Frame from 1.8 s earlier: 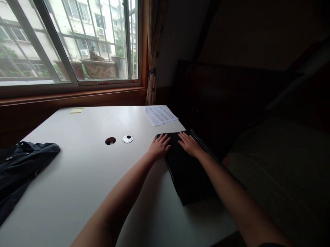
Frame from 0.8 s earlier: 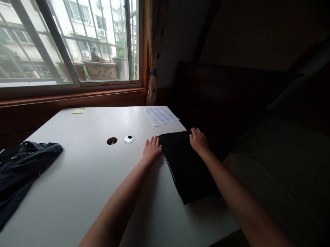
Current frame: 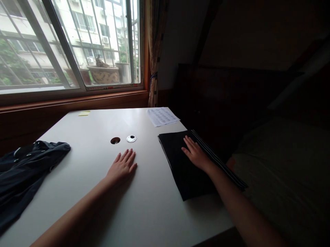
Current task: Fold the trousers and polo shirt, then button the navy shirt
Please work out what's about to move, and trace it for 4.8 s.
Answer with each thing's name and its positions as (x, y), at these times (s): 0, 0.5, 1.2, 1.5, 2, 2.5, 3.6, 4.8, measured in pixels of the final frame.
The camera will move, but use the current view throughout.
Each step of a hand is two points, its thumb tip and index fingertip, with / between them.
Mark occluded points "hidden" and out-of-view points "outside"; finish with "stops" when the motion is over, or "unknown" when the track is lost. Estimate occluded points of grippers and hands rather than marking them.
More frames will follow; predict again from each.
dark grey polo shirt with white trim: (32, 155) (32, 155) (2, 180) (11, 177) (102, 164) (138, 185) (129, 173) (120, 175)
left hand: (136, 164)/(136, 153) (119, 177)/(121, 164) outside (13, 192)/(14, 182) (99, 200)/(105, 197) (94, 185)/(101, 172) (75, 181)/(81, 175) (57, 189)/(62, 185)
right hand: (182, 149)/(183, 140) (187, 153)/(190, 144) (189, 154)/(190, 147) (189, 154)/(189, 148) (189, 154)/(188, 148) (189, 154)/(186, 148) (162, 152)/(160, 150) (152, 159)/(158, 147)

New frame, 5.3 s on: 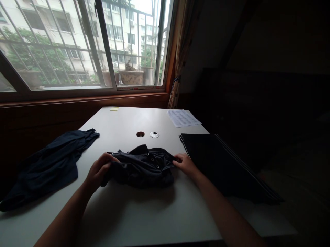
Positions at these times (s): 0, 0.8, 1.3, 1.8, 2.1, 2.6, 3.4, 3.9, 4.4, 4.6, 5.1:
dark grey polo shirt with white trim: (142, 169) (141, 183) (142, 185) (115, 161) (113, 171) (113, 173) (132, 181) (131, 183) (140, 182) (140, 182) (140, 185)
left hand: (111, 161)/(114, 162) (128, 175)/(131, 165) (118, 159)/(122, 157) (89, 111)/(85, 104) (94, 142)/(92, 136) (101, 222)/(108, 202) unknown
right hand: (172, 161)/(172, 160) (193, 147)/(186, 143) (178, 155)/(175, 150) (164, 118)/(164, 106) (154, 152)/(155, 153) (133, 193)/(130, 175) (164, 159)/(165, 158) (162, 155)/(162, 154) (178, 155)/(176, 153) (177, 172)/(175, 171) (176, 157)/(173, 153)

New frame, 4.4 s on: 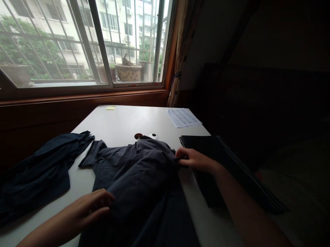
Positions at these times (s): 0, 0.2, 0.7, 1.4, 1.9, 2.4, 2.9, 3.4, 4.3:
dark grey polo shirt with white trim: (138, 192) (138, 192) (138, 192) (140, 197) (140, 199) (140, 204) (139, 185) stops
left hand: (106, 210)/(111, 202) (107, 173)/(110, 170) (108, 151)/(109, 145) (88, 172)/(90, 173) (117, 166)/(117, 167) (121, 174)/(120, 179) (114, 134)/(116, 132) (122, 146)/(122, 141) unknown
right hand: (179, 163)/(177, 161) (178, 183)/(176, 180) (176, 162)/(173, 157) (189, 167)/(190, 167) (160, 163)/(162, 161) (162, 170)/(164, 170) (167, 131)/(164, 130) (159, 146)/(161, 143) (170, 149)/(175, 148)

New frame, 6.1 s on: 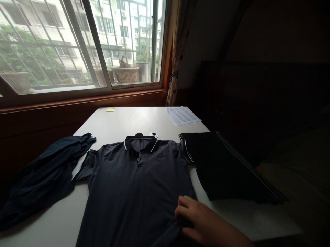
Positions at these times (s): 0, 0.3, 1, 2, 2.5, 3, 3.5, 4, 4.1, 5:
right hand: (185, 234)/(177, 223) (183, 180)/(183, 182) (181, 147)/(180, 144) (167, 146)/(166, 142) (157, 139)/(157, 138) (165, 147)/(169, 145) (182, 147)/(177, 137) (153, 159)/(153, 150) (152, 156)/(151, 147) (155, 151)/(155, 143)

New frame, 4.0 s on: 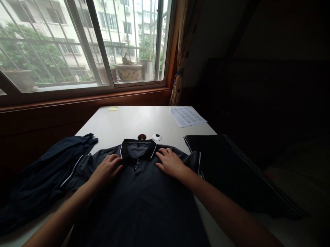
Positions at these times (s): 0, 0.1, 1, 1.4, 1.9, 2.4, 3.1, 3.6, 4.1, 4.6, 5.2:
left hand: (122, 165)/(122, 162) (125, 167)/(127, 159) (126, 160)/(127, 153) (129, 162)/(131, 162) (131, 164)/(136, 156) (133, 164)/(136, 154) (130, 163)/(132, 164) (128, 162)/(131, 163) (131, 164)/(133, 164) stops
right hand: (157, 163)/(156, 154) (155, 160)/(155, 150) (158, 155)/(159, 146) (154, 158)/(153, 159) (141, 162)/(141, 162) (141, 165)/(138, 165) (141, 168)/(136, 166) (141, 170)/(137, 167) (141, 170)/(139, 167) (143, 169)/(141, 168) (143, 169)/(142, 168)

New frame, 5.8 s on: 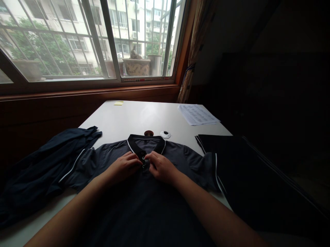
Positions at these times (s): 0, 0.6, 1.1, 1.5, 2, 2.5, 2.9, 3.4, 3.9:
left hand: (139, 166)/(143, 166) (140, 165)/(143, 164) (140, 163)/(140, 165) (139, 163)/(141, 163) (141, 163)/(141, 164) (138, 159)/(139, 162) stops

